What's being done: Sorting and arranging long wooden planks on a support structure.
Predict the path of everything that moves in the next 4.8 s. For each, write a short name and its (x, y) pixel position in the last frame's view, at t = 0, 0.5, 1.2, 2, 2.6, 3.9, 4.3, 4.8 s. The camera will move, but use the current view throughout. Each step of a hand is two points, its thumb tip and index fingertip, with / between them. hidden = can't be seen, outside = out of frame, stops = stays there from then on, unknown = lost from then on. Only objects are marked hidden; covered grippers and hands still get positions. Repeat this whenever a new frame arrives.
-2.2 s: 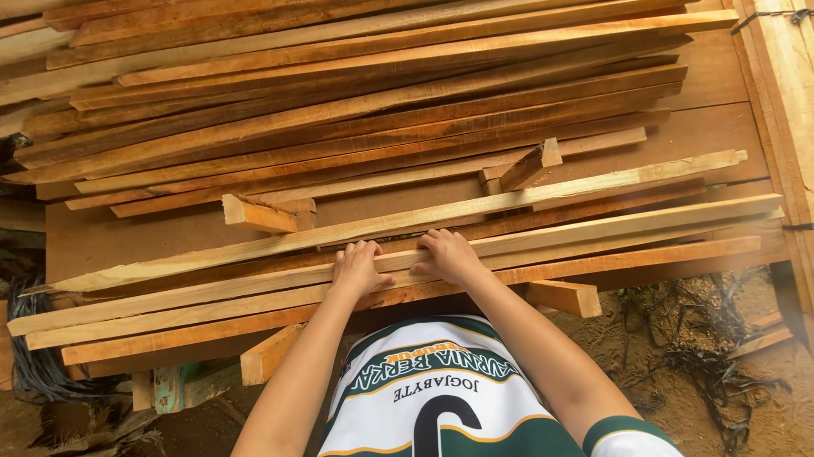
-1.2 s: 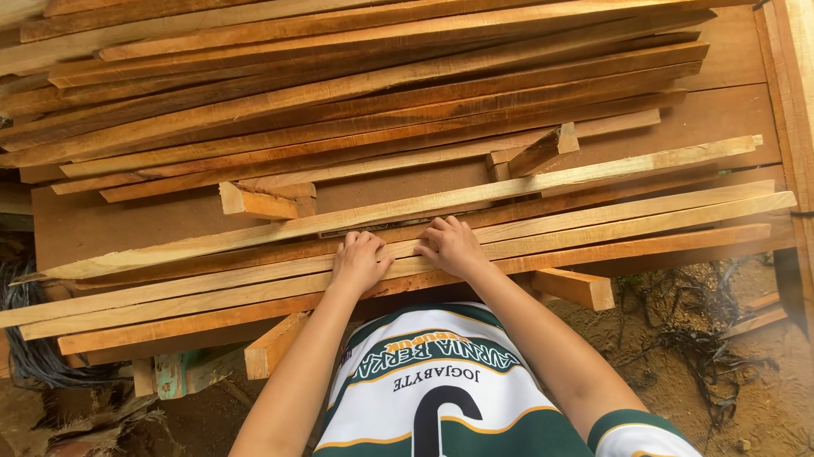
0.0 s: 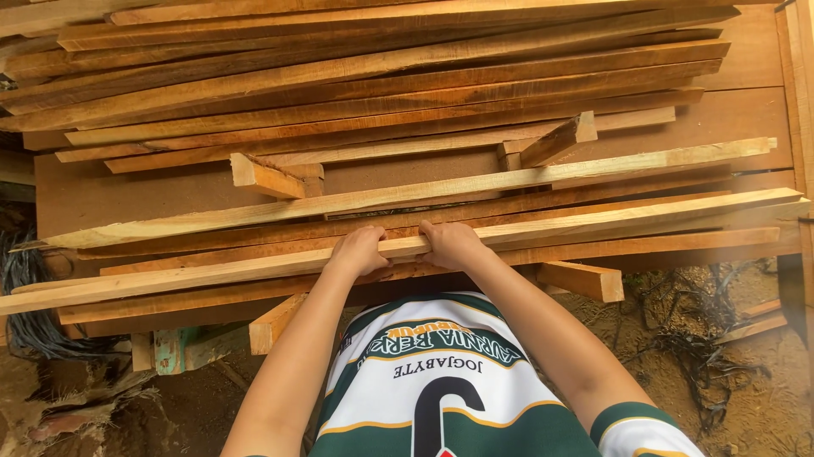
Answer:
pale plank with tapered tip: (410, 253) (409, 229) (410, 219) stops
left hand: (383, 264)/(382, 245) (388, 250)/(390, 226) (394, 271)/(394, 252) (402, 277)/(390, 242) (400, 288)/(392, 253) (403, 280)/(395, 248) stops
right hand: (425, 261)/(429, 237) (433, 246)/(429, 223) (428, 265)/(432, 249) (425, 253)/(426, 239) (423, 272)/(428, 244) (412, 266)/(413, 249) stops

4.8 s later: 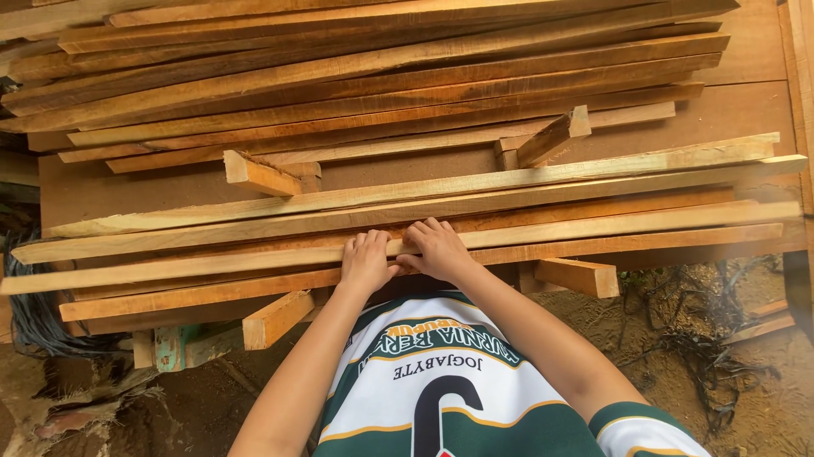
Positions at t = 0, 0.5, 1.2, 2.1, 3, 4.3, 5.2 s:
pale plank with tapered tip: (407, 211) (407, 211) (407, 211) (405, 234) stops
left hand: (393, 269)/(387, 241) (395, 284)/(388, 250) (392, 279)/(385, 243) (388, 247)/(374, 230) (383, 251)/(373, 231) (401, 274)/(380, 230) (381, 277)/(378, 224)
right hand: (403, 260)/(411, 242) (408, 260)/(408, 246) (419, 241)/(432, 205) (427, 243)/(431, 220) (423, 242)/(430, 223) (421, 242)/(424, 226) (403, 214)/(423, 204)

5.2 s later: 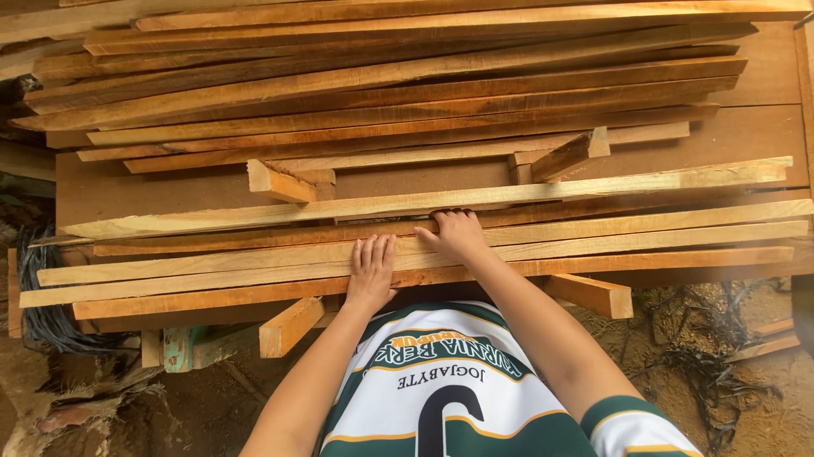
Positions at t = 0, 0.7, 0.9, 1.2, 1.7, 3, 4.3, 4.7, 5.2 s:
long tan plank with dark stains: hidden hidden hidden hidden hidden outside (414, 230) (406, 245) (410, 236)
slim light tan plank: hidden hidden hidden hidden hidden (405, 50) (371, 156) stops
left hand: (391, 288)/(391, 236) (402, 297)/(388, 239) (410, 284)/(386, 233) (403, 224)/(382, 195) (397, 101)/(386, 90) (313, 22)/outside (399, 243)/(389, 237) (397, 271)/(390, 245) (394, 249)/(391, 231)
right hand: (417, 228)/(436, 218) (411, 228)/(429, 220) (414, 226)/(426, 215) (431, 218)/(435, 198) (432, 91)/(445, 68) (501, 8)/outside (442, 241)/(461, 234) (432, 256)/(438, 232) (443, 247)/(444, 226)

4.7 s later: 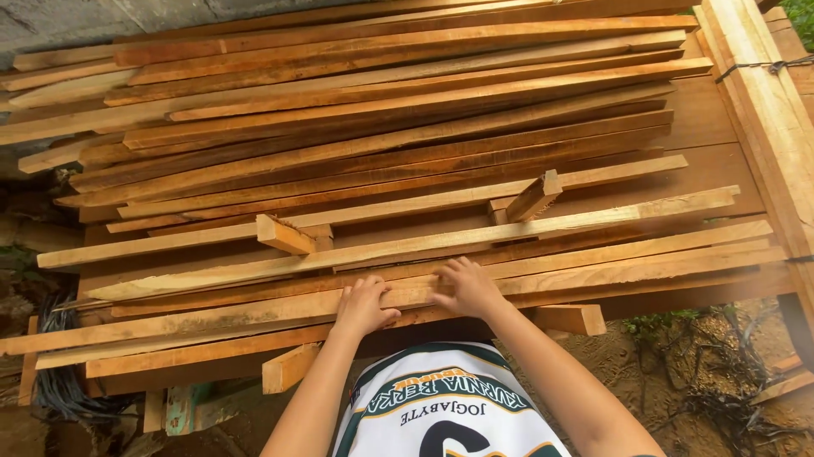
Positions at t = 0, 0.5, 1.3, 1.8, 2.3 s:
long tan plank with dark stains: (404, 289) (407, 281) (409, 265) stops
left hand: (397, 316)/(389, 291) (393, 294)/(390, 277) (394, 277)/(385, 262) (395, 283)/(380, 265) (394, 284)/(381, 266)
right hand: (429, 298)/(434, 275) (439, 289)/(440, 269) (432, 266)/(435, 252) stops

